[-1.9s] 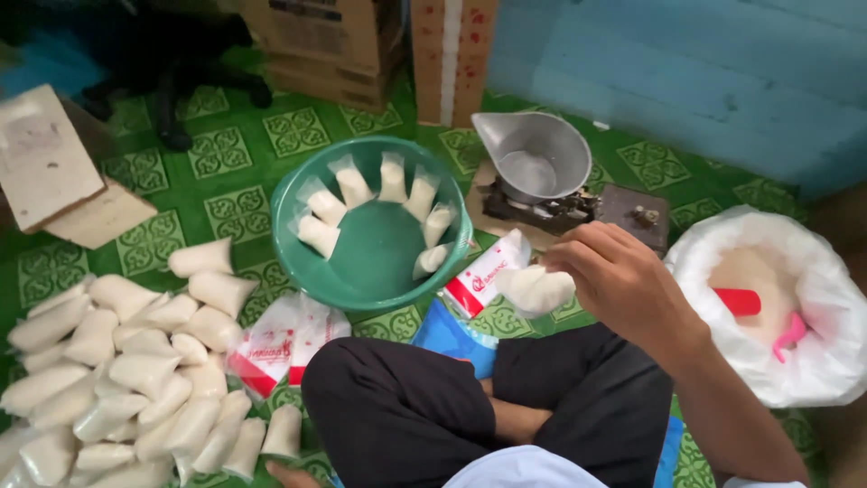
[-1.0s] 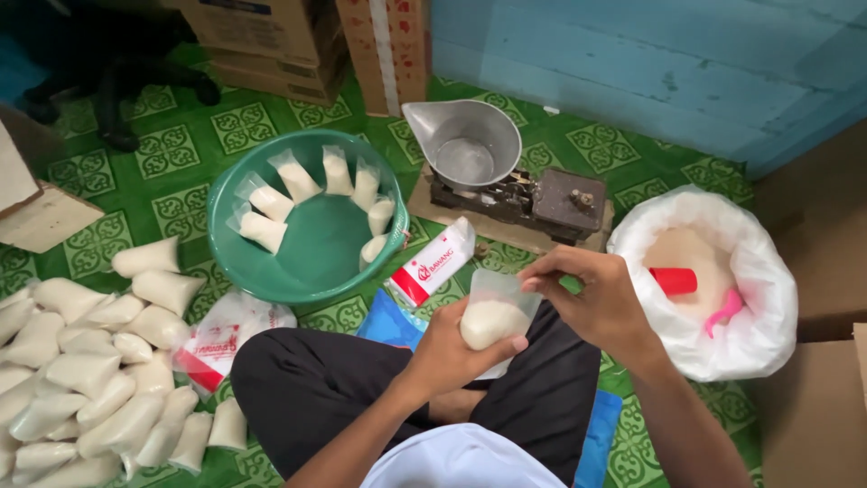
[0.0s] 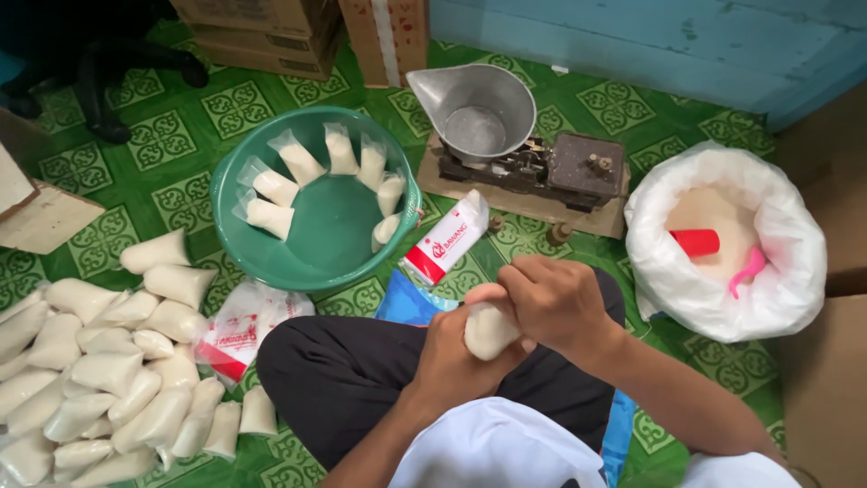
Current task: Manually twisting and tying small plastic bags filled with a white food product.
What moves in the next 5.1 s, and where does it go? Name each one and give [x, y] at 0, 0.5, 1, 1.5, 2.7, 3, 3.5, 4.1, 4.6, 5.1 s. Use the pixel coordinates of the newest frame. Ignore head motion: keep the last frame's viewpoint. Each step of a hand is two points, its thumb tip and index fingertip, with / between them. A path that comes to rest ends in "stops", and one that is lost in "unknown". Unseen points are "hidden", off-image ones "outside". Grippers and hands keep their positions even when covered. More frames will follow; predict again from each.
small plastic bag of white granules: [489, 332] [521, 382] [546, 375] [496, 301] [478, 329] [470, 335] [464, 349] [495, 384] [538, 359] [634, 314]
left hand: [528, 346]/[505, 324] [541, 406]/[533, 362] [570, 394]/[559, 358] [524, 315]/[504, 274] [515, 355]/[498, 314] [496, 346]/[484, 321] [495, 344]/[485, 348] [520, 395]/[502, 378] [567, 374]/[550, 349] [631, 300]/[631, 304]
right hand: [472, 288]/[523, 300] [515, 348]/[574, 340] [541, 336]/[609, 331] [538, 318]/[508, 292] [500, 321]/[493, 300] [489, 296]/[487, 298] [452, 326]/[481, 304] [482, 343]/[535, 346] [546, 333]/[605, 336] [630, 291]/[657, 307]

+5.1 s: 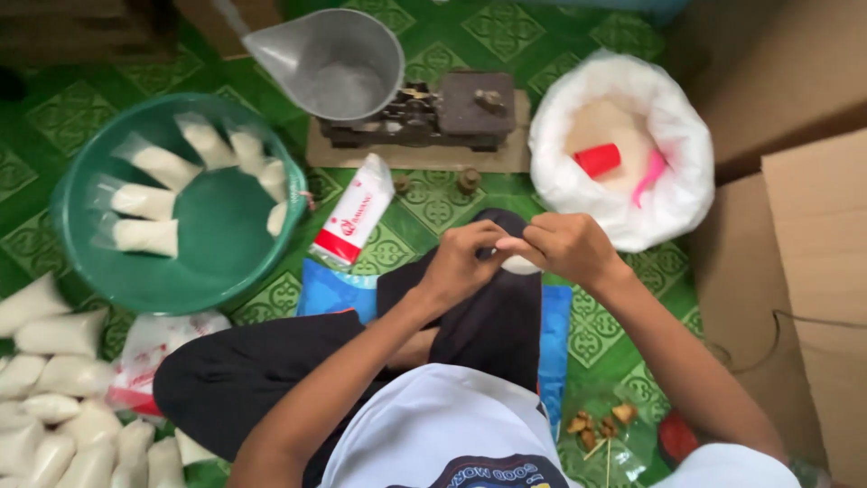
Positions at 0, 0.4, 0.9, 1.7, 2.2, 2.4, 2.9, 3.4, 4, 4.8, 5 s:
small plastic bag of white granules: [519, 260] [533, 255] [530, 247] [528, 255] [530, 262] [529, 264] [526, 268] [523, 273] [523, 291] [529, 266] [522, 273]
left hand: [514, 247]/[514, 251] [523, 243]/[526, 243] [517, 243]/[523, 238] [498, 276]/[490, 269] [511, 272]/[503, 262] [513, 270]/[501, 264] [506, 259]/[504, 264] [504, 259]/[505, 261] [503, 282]/[496, 287] [507, 262]/[504, 270] [505, 264]/[499, 270]
right hand: [510, 238]/[541, 247] [534, 228]/[552, 238] [548, 245]/[549, 241] [543, 251]/[550, 250] [527, 279]/[531, 239] [530, 276]/[530, 247] [537, 275]/[541, 264] [542, 271]/[540, 258] [548, 286]/[538, 274] [546, 269]/[551, 266] [541, 270]/[541, 266]

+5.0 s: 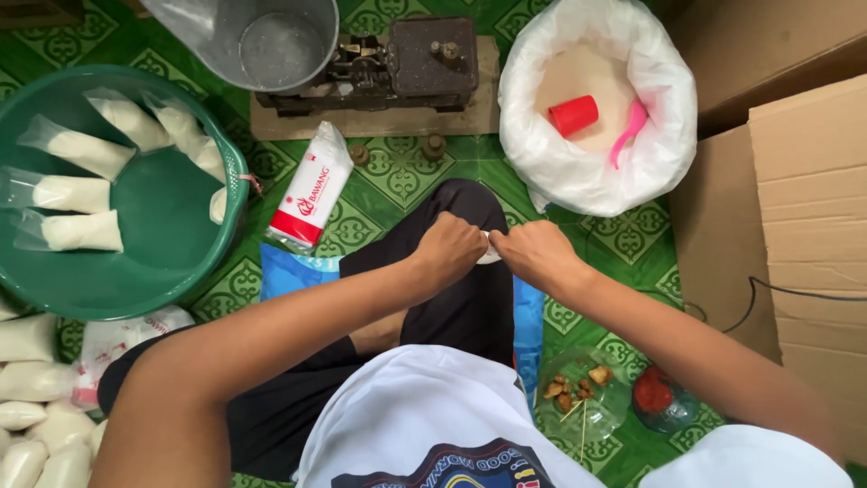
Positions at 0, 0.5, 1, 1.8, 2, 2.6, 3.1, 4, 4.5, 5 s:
small plastic bag of white granules: [489, 251] [491, 254] [494, 263] [491, 280] [487, 269] [474, 229] [589, 214] [503, 311] [503, 341] [493, 229]
left hand: [470, 243]/[464, 249] [470, 252]/[463, 260] [476, 261]/[470, 262] [493, 271]/[498, 298] [492, 265]/[497, 294] [486, 237]/[476, 267] [559, 223]/[518, 234] [478, 296]/[418, 308] [507, 300]/[456, 318] [504, 235]/[476, 254]
right hand: [509, 247]/[510, 242] [496, 259]/[511, 256] [505, 266]/[522, 278] [502, 269]/[519, 288] [503, 264]/[514, 288] [497, 252]/[496, 264] [550, 241]/[559, 268] [510, 248]/[532, 256] [535, 309]/[573, 314] [508, 246]/[507, 267]

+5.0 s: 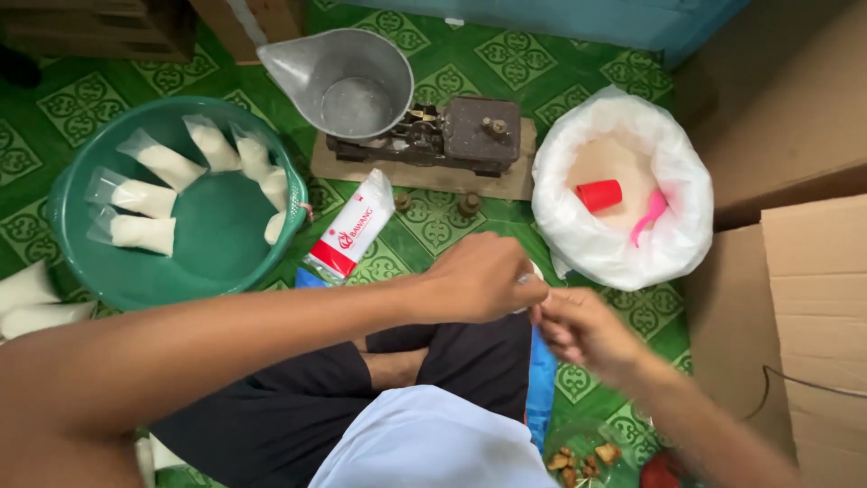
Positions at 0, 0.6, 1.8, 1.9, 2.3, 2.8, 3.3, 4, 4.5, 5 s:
small plastic bag of white granules: [531, 282] [543, 357] [520, 285] stops
left hand: [544, 287]/[515, 301] [541, 326]/[515, 319] [519, 274]/[527, 283] [524, 284]/[526, 282] [518, 280]/[530, 275] [522, 286]/[527, 279] [522, 289]/[524, 269] [525, 286]/[522, 260] [521, 286]/[523, 278] [528, 284]/[526, 279]
right hand: [541, 299]/[538, 319] [568, 282]/[560, 277] [540, 278]/[526, 293] [541, 281]/[523, 290] [531, 287]/[527, 282] [523, 279]/[527, 275] [524, 290]/[525, 277] [535, 276]/[529, 284] [526, 286]/[532, 290] [525, 285]/[531, 290]

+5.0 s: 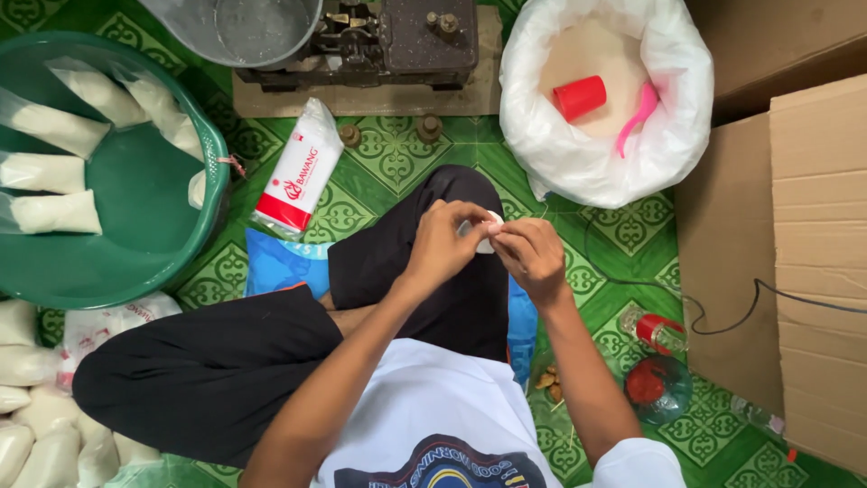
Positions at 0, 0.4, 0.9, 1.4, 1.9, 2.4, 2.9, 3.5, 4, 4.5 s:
left hand: [495, 227]/[491, 222] [492, 220]/[481, 224] [483, 219]/[471, 223] [480, 245]/[477, 235] [478, 228]/[477, 239] [479, 224]/[468, 236] [479, 225]/[475, 236] [489, 227]/[482, 229] [494, 221]/[480, 209] [497, 226]/[487, 202]
right hand: [489, 231]/[496, 236] [493, 227]/[503, 233] [504, 235]/[511, 241] [491, 243]/[500, 243] [489, 231]/[500, 236] [500, 228]/[508, 237] [499, 225]/[505, 230] [507, 212]/[510, 229] [498, 220]/[495, 216] [498, 220]/[495, 213]

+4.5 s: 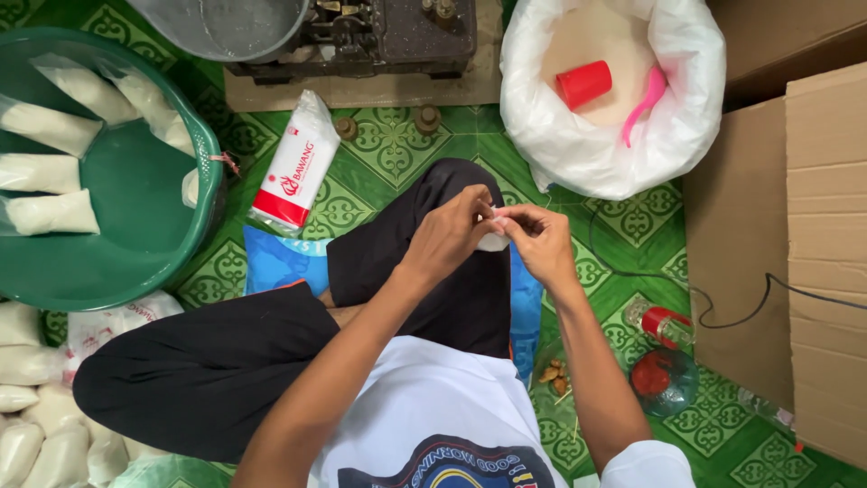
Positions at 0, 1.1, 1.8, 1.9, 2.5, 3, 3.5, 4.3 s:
left hand: [498, 224]/[487, 199] [495, 229]/[482, 193] [490, 224]/[499, 211] [487, 223]/[497, 220] [487, 226]/[491, 223] [489, 226]/[481, 218] stops
right hand: [498, 217]/[495, 210] [503, 215]/[499, 223] [492, 227]/[501, 232] [490, 228]/[498, 233] [493, 227]/[498, 234] [496, 223]/[500, 229] [496, 231]/[505, 236] [497, 222]/[509, 229]

